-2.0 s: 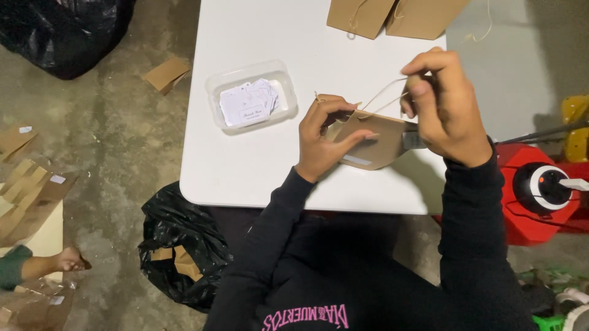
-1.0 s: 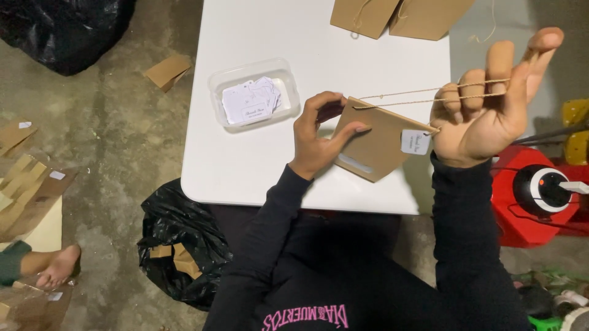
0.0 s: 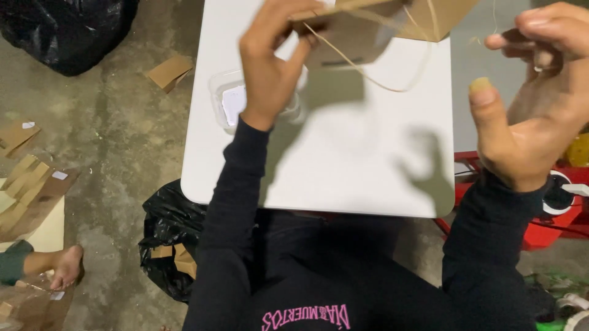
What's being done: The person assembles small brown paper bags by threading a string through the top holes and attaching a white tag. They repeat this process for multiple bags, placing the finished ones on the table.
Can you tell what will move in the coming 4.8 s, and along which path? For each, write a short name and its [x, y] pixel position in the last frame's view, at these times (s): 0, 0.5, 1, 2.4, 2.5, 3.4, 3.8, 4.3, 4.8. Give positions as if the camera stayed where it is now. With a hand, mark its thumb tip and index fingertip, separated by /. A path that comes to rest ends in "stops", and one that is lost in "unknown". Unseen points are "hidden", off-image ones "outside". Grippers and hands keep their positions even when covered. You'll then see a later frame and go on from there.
brown paper bag with window: [352, 32] [250, 3] outside outside outside outside outside outside hidden
brown paper bag with window: [440, 17] [440, 17] [440, 17] [440, 17] [440, 17] [427, 8] [438, 43] [373, 158] [360, 168]
right hand: [480, 82]/[529, 29] [347, 123]/[345, 114] [340, 121]/[337, 119] [344, 115]/[341, 120] [344, 115]/[341, 119] outside [453, 25]/[483, 46] [416, 116]/[418, 98] [387, 124]/[374, 117]

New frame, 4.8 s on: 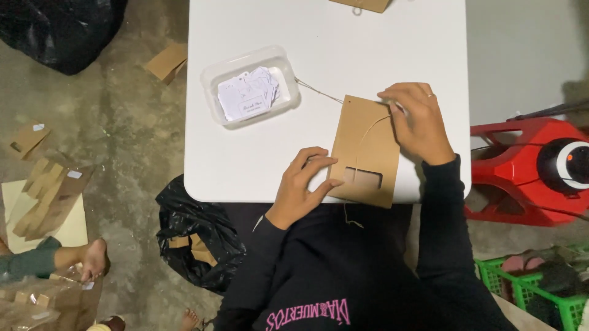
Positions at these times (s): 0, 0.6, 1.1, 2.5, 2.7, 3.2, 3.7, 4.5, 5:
brown paper bag with window: [366, 152] [367, 141] [364, 140] [353, 143] stops
white paper tag: hidden hidden hidden hidden hidden hidden hidden [253, 96] [300, 140]
twine string: [362, 143] [370, 142] [366, 151] [348, 148] [339, 147] [344, 147] [352, 145] [354, 146] [346, 141]
left hand: [341, 181]/[337, 160] [331, 171]/[337, 160] [352, 176]/[344, 153] [340, 174]/[343, 177] [341, 174]/[343, 177] [238, 100]/[243, 101] [253, 110]/[251, 114] [260, 93]/[257, 93] [305, 125]/[307, 126]
right hand: [393, 105]/[378, 97] [343, 194]/[347, 190] [351, 171]/[359, 174] [357, 176]/[353, 173] [354, 171]/[354, 171] [360, 175]/[362, 176] [367, 173]/[368, 174] [357, 174]/[363, 175] [351, 170]/[355, 171]

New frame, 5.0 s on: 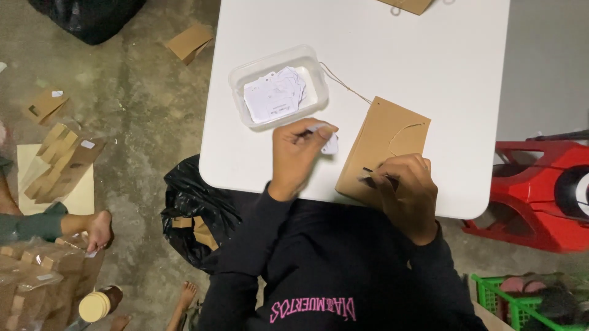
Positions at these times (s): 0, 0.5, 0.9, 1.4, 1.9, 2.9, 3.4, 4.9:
white paper tag: [326, 139] [352, 160] [350, 160] [354, 164] [354, 163] [359, 157] [363, 159] [402, 126]
twine string: [390, 149] [383, 145] [381, 145] [379, 142] [378, 142] [380, 141] [380, 145] [388, 163]
left hand: [333, 124]/[334, 125] [357, 154]/[353, 157] [354, 152]/[353, 156] [360, 156]/[356, 161] [358, 156]/[357, 160] [359, 160]/[362, 164] [368, 175]/[371, 164] [356, 183]/[349, 189]
right hand: [373, 175]/[376, 176] [372, 168]/[375, 177] [380, 167]/[379, 175] [371, 169]/[373, 176] [372, 167]/[373, 176] [365, 171]/[376, 177] [381, 168]/[377, 176] [448, 119]/[453, 104]

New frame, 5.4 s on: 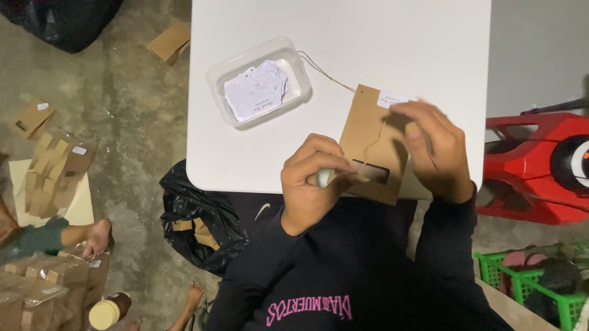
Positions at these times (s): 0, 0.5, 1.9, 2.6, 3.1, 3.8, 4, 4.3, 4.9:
brown paper bag with window: [375, 143] [375, 143] [375, 143] [375, 143] [375, 143] [365, 153] [366, 152] [368, 149] [370, 148]
twine string: [371, 147] [380, 148] [377, 130] [369, 131] [363, 117] [379, 128] stops
left hand: [360, 166]/[352, 171] [366, 162]/[367, 162] [371, 131]/[374, 130] [363, 125]/[364, 141] [349, 104]/[360, 127] [362, 108]/[349, 97] [362, 109]/[351, 102] [363, 109]/[355, 101] [350, 104]/[355, 92]
right hand: [412, 124]/[392, 111] [368, 166]/[367, 155] [379, 119]/[381, 127] [370, 128]/[370, 127] [371, 113]/[368, 118] [369, 91]/[368, 92] stops

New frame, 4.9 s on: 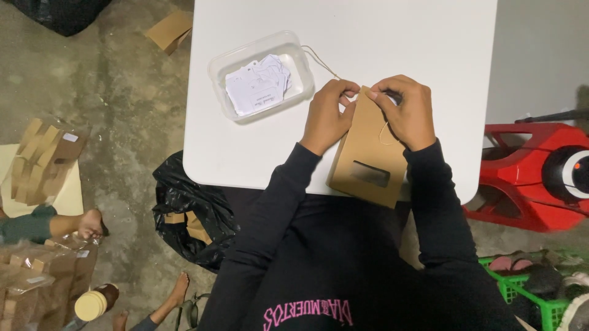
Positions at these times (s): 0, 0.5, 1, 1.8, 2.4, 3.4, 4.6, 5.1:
brown paper bag with window: [372, 149] [373, 148] [374, 150] [387, 163] [374, 162] stops
twine string: [382, 129] [385, 129] [372, 91] [361, 101] [342, 136] [340, 123] [346, 121] [350, 127]
left hand: [353, 103]/[358, 91] [360, 97]/[364, 90] [354, 95]/[359, 96] [347, 79]/[339, 69] [329, 112]/[327, 112] [340, 112]/[336, 106] [346, 123]/[347, 123] [365, 149]/[352, 122]
right hand: [371, 94]/[371, 92] [371, 92]/[374, 90] [353, 105]/[364, 78] [359, 120]/[372, 109] [338, 76]/[334, 61] [341, 112]/[342, 113] [351, 144]/[351, 138] [366, 142]/[361, 141]

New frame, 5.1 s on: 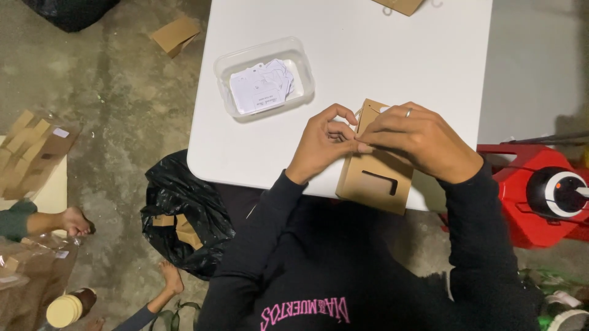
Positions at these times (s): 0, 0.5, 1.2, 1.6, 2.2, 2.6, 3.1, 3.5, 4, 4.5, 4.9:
brown paper bag with window: [376, 161] [380, 164] [377, 174] [378, 176] stops
white paper tag: hidden [382, 118] [373, 131] [371, 133] [368, 136] [367, 136] [366, 134] [366, 133] [365, 133] [363, 134] hidden
twine string: [357, 129] [366, 117] [367, 115] [369, 114] [367, 114] [368, 114] [372, 118] [366, 114] [368, 112] [367, 115] [363, 120]
left hand: [370, 150]/[358, 125] [356, 120]/[359, 122] [365, 107]/[373, 114] [364, 108]/[371, 111] [363, 116]/[370, 106] [366, 113]/[373, 103] [363, 116]/[373, 113] [360, 110]/[364, 107] [364, 112]/[363, 108] [364, 113]/[367, 115] [363, 119]/[367, 119]
right hand: [371, 144]/[366, 142] [393, 104]/[396, 106] [373, 111]/[374, 113] [375, 106]/[377, 109] [372, 110]/[373, 113] [374, 109]/[374, 109] [378, 103]/[372, 112] [364, 117]/[373, 113] [371, 112]/[373, 112] [373, 113]/[369, 110] [358, 126]/[367, 118]

